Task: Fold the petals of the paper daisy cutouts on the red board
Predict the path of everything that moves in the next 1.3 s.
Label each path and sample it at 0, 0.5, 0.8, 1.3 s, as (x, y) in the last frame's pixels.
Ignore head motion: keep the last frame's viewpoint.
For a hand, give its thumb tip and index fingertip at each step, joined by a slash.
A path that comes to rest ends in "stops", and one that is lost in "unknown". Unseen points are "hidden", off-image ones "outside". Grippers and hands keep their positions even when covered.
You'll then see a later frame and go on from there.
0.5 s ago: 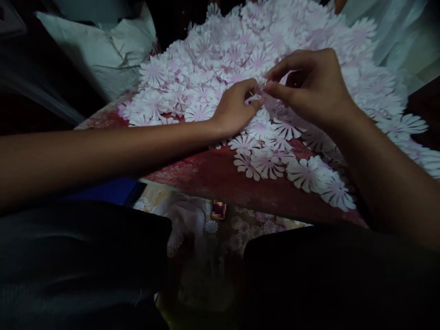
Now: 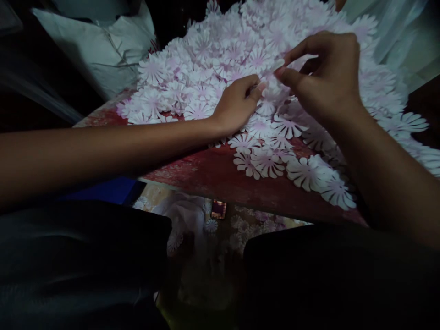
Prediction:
white-pink paper daisy cutout: (275, 83) (296, 62) hidden hidden
right hand: (275, 75)/(277, 71) (305, 57)/(296, 50) (308, 70)/(290, 57) (267, 107)/(263, 97)

